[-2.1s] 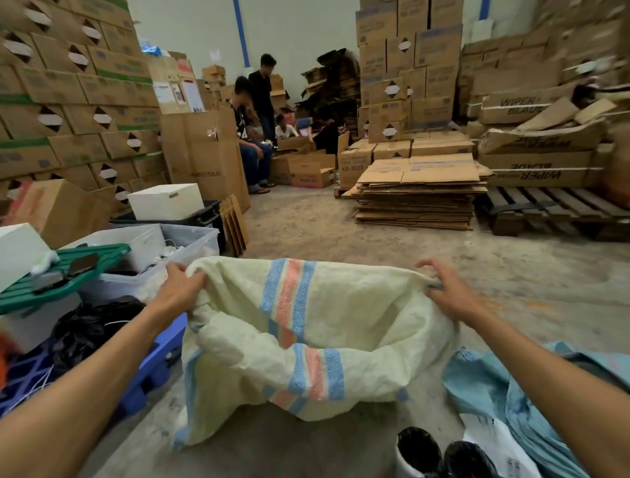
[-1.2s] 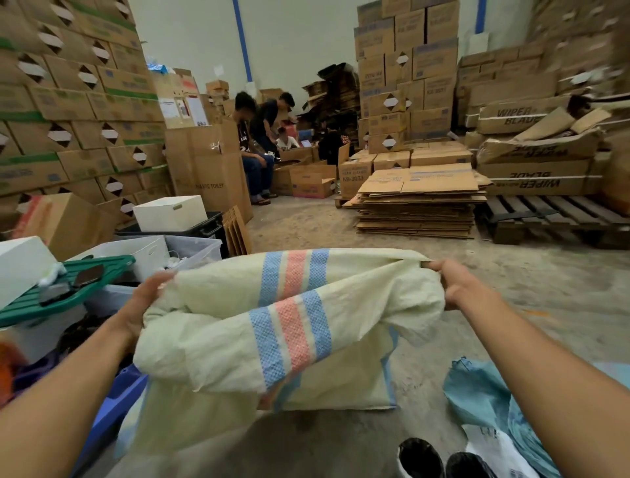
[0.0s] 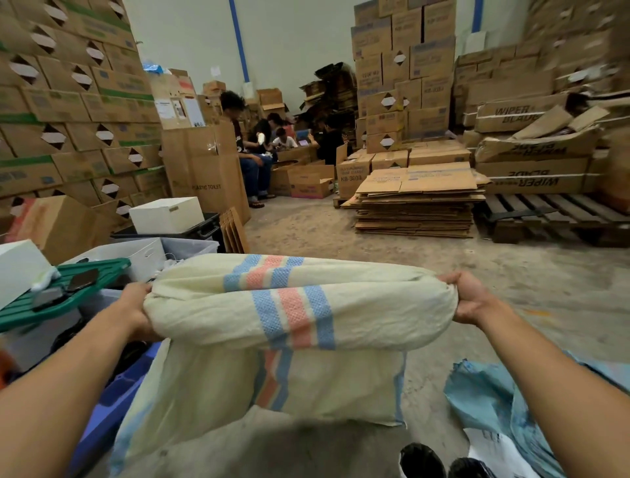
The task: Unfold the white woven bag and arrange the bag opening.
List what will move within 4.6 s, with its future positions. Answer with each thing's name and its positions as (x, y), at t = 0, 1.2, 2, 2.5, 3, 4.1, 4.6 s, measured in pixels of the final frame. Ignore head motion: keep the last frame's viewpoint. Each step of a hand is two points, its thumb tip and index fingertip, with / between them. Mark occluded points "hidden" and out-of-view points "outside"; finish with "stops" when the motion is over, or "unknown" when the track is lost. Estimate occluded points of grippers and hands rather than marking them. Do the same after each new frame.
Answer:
white woven bag with stripes: (290, 335) (294, 350) (308, 342) (314, 342) (334, 335) (292, 383) (290, 380)
left hand: (167, 293)/(185, 292) (179, 327)/(192, 306) (199, 287)/(213, 304) (212, 277)/(194, 285) (236, 283)/(232, 305) (230, 323)/(216, 315) (244, 346)/(236, 316)
right hand: (427, 291)/(408, 287) (417, 269)/(409, 288) (440, 289)/(427, 286) (405, 295)/(405, 266) (389, 313)/(387, 293) (334, 443)/(321, 407) (286, 341)/(292, 337)

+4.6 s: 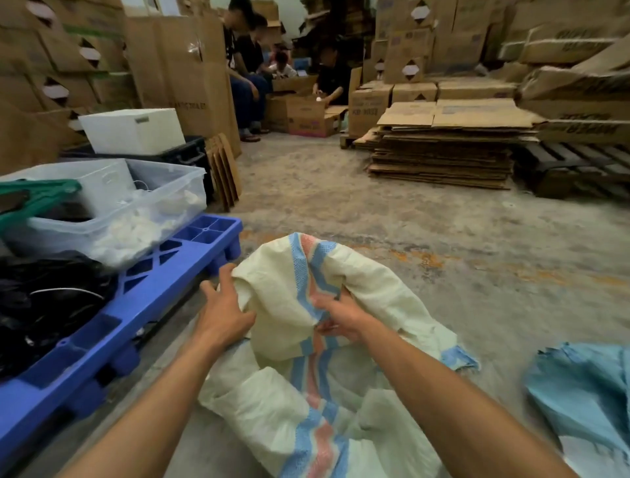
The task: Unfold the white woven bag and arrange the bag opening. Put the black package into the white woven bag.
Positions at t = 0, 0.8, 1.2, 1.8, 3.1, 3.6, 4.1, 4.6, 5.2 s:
white woven bag with stripes: (325, 370) (332, 383) (330, 400) (330, 405) (332, 410) (344, 409) stops
left hand: (250, 313)/(237, 268) (322, 340)/(317, 290) (322, 397)/(334, 346) (324, 388)/(317, 360) (302, 333)/(308, 340) (354, 377)/(354, 375) outside outside outside
right hand: (309, 307)/(317, 301) (376, 439)/(351, 428) (351, 372)/(358, 353) (369, 391)/(357, 371) (358, 428)/(352, 376) (423, 361)/(403, 349) outside outside outside

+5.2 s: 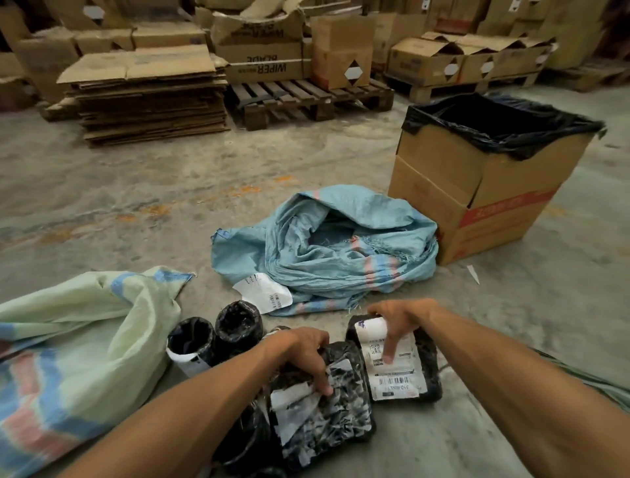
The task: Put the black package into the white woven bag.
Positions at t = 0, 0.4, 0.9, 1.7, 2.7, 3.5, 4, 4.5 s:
white woven bag with stripes: (74, 360) (74, 360) (74, 360) (74, 360) (74, 360) (19, 394) outside outside
flat black package with torn label: (320, 406) (268, 282) outside outside outside outside stops
flat black package with white label: (394, 359) (362, 254) (137, 245) (73, 336) (106, 336) stops
left hand: (330, 390)/(325, 353) (280, 269)/(270, 242) outside/(6, 294) outside outside outside (46, 348)/(42, 352) (137, 419)/(143, 399)
right hand: (387, 359)/(367, 314) (344, 255)/(353, 226) (145, 235)/(172, 218) (74, 327)/(111, 311) (98, 324)/(151, 303) (104, 353)/(146, 299) (99, 304)/(78, 307) (195, 390)/(193, 353)

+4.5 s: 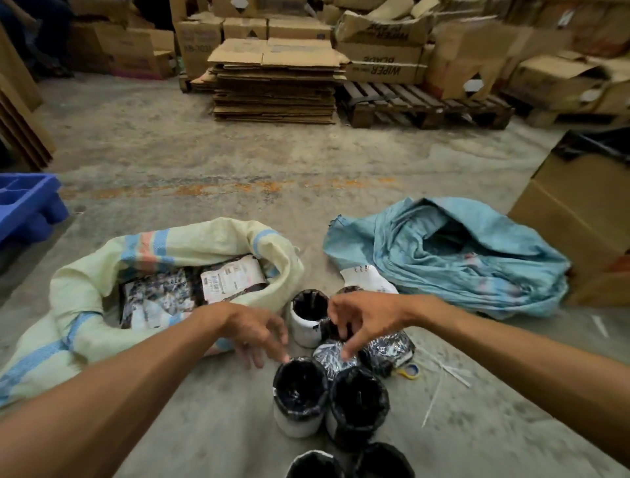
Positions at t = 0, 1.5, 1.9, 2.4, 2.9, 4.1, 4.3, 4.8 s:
black cylindrical package: (300, 396) (152, 280) (158, 266) (106, 295) (84, 313) (97, 304) (101, 309) (101, 309)
black cylindrical package: (357, 406) (245, 266) (246, 266) (257, 258) (272, 250) (270, 253) (263, 254) (271, 253)
left hand: (285, 363)/(283, 348) (119, 256)/(121, 269) (181, 257)/(139, 248) (131, 281)/(101, 275) (115, 289)/(82, 257) (144, 300)/(120, 267) (188, 283)/(185, 275) (315, 324)/(307, 316)
right hand: (341, 355)/(337, 322) (222, 257)/(239, 227) (221, 267)/(243, 230) (230, 264)/(250, 229) (244, 266)/(252, 228) (259, 274)/(255, 248) (265, 250)/(259, 251) (349, 291)/(358, 281)

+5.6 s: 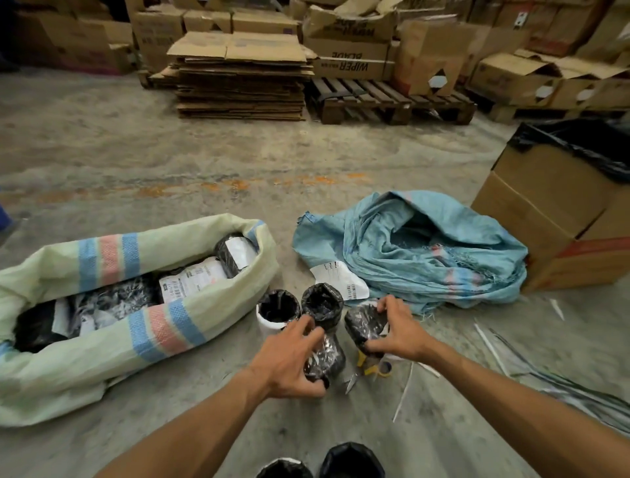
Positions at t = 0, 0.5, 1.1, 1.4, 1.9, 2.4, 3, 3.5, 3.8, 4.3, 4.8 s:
small shiny black package: (323, 357) (208, 260) (134, 292) (138, 290) (134, 293) stops
lumpy black package: (366, 326) (260, 238) (182, 281) (181, 275) stops
black cylindrical package with white label: (279, 313) (279, 313) (279, 313) (279, 313) (279, 313) (283, 321) (138, 239) (72, 305) (69, 303) (70, 300) (67, 296)
black cylindrical package: (322, 306) (322, 306) (322, 306) (322, 306) (319, 311) (327, 312) (220, 218) (216, 251) stops
left hand: (323, 385)/(315, 348) (213, 279)/(199, 254) (145, 308)/(126, 284) (142, 295)/(128, 281) (265, 326)/(262, 305) (289, 328)/(271, 328) (124, 223)/(122, 229) (93, 288)/(36, 280) (92, 282)/(36, 273) (118, 274)/(39, 274) (137, 283)/(53, 274)
right hand: (365, 345)/(378, 314) (247, 255)/(265, 220) (163, 282)/(185, 260) (176, 277)/(183, 259) (303, 293)/(306, 267) (326, 331)/(335, 319) (201, 211)/(226, 192) (193, 247)/(215, 228) (197, 253)/(208, 229) (187, 258)/(211, 230) (189, 260)/(209, 233)

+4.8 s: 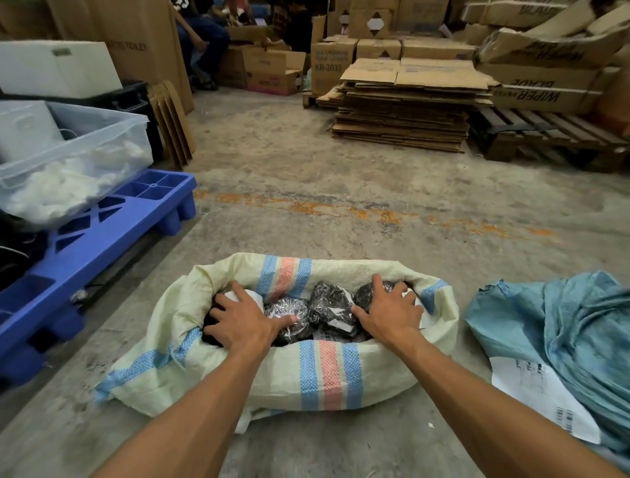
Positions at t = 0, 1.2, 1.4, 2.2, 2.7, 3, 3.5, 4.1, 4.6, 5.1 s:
white woven bag with stripes: (290, 340) (290, 340) (290, 340) (290, 340) (290, 340) (290, 340) (290, 340) (290, 340) (290, 340) (330, 339)
small shiny black package: (289, 317) (289, 320) (303, 322) (293, 329) (293, 329) (293, 329) hidden hidden hidden hidden
black cylindrical package: outside outside outside outside outside outside (295, 359) (298, 305) (295, 309) (295, 309)
black cylindrical package: outside outside outside outside outside outside (400, 324) (340, 307) (350, 311) (350, 311)
left hand: (300, 318)/(232, 286) (294, 320)/(284, 290) (328, 327)/(319, 324) outside outside outside (258, 365)/(249, 336) (282, 322)/(278, 278) (252, 290)/(229, 265) (226, 272)/(196, 280)
right hand: (351, 305)/(376, 278) (336, 300)/(341, 278) (368, 302)/(365, 281) outside outside outside (437, 317)/(391, 281) (339, 329)/(327, 281) (417, 278)/(435, 267) (437, 286)/(445, 301)

